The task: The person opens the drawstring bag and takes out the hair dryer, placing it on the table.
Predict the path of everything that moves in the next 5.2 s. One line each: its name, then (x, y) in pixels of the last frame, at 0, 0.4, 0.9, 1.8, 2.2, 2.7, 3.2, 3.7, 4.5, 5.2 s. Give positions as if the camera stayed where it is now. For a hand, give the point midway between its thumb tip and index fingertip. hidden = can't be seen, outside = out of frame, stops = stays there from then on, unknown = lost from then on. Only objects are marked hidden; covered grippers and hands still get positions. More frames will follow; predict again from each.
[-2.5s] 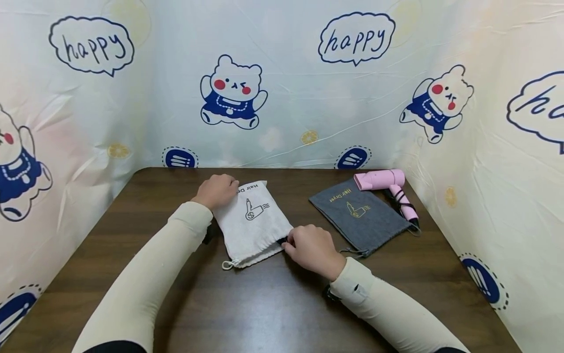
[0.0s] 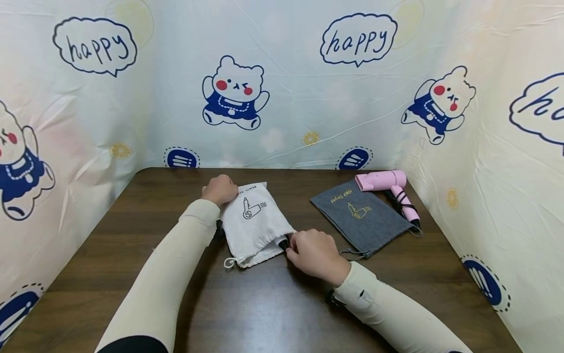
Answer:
left hand: (223, 190) (222, 190) (221, 190) (220, 190) (219, 191) (217, 190) (216, 191) (216, 196) (209, 203) (211, 200)
right hand: (286, 254) (287, 255) (288, 257) (290, 262) (292, 264) (295, 267) (295, 271) (297, 264) (284, 251) (289, 258)

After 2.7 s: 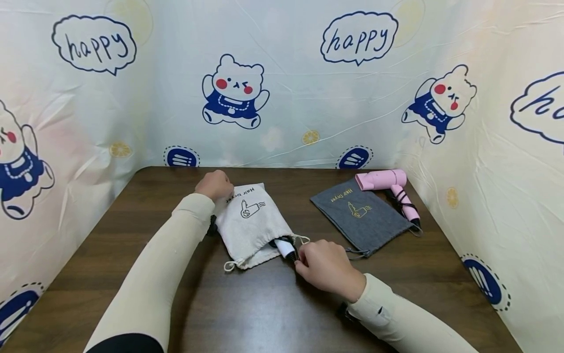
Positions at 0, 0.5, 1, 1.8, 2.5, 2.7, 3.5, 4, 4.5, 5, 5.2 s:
left hand: (217, 189) (216, 190) (216, 196) (209, 202) (211, 200) stops
right hand: (295, 267) (295, 270) (297, 263) (284, 250) (289, 257) (291, 258) (296, 262) (298, 264) (302, 267) (304, 269) (305, 271)

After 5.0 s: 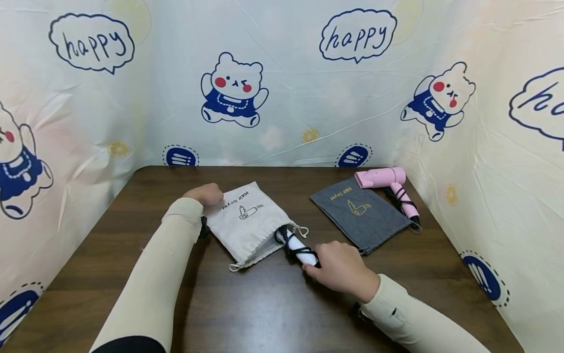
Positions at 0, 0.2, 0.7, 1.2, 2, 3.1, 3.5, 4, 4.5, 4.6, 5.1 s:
white hair dryer: (295, 246) (295, 246) (294, 246) (290, 245) (286, 244) (284, 245) (282, 245) stops
left hand: (210, 194) (211, 194) (211, 195) (212, 195) (212, 196) (212, 196) (212, 195) (212, 196) (212, 205) stops

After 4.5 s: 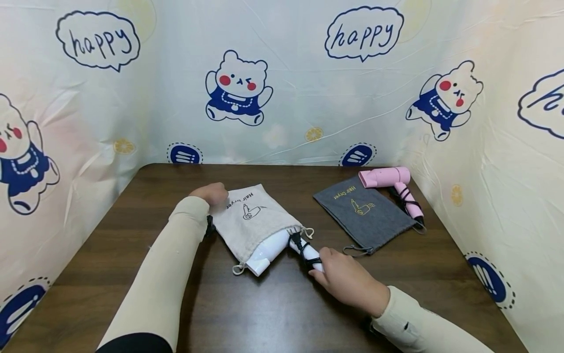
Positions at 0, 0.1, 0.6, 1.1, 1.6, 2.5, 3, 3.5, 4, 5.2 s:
white drawstring bag: (254, 220) (254, 220) (254, 220) (255, 219) (255, 219) (255, 219) (255, 220) (255, 221) (254, 221) (253, 231)
white hair dryer: (285, 245) (285, 245) (284, 247) (284, 246) (285, 247) (290, 248) (294, 249) (298, 246) (296, 236) (295, 212)
right hand: (309, 270) (309, 270) (311, 271) (312, 273) (314, 275) (323, 281) (326, 284) (330, 280) (325, 271) (316, 245)

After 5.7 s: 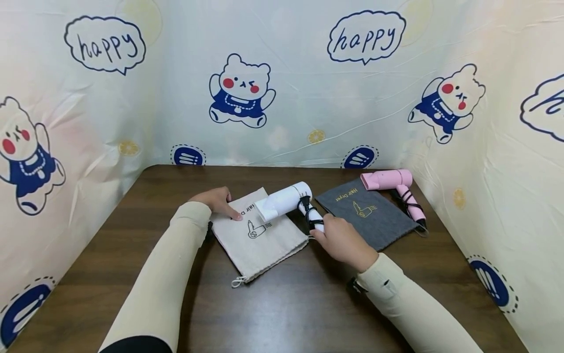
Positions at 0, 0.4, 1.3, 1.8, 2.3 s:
white hair dryer: (293, 201) (288, 197) (286, 186) (285, 180) hidden
right hand: (310, 233) (302, 227) (295, 212) (291, 209) unknown

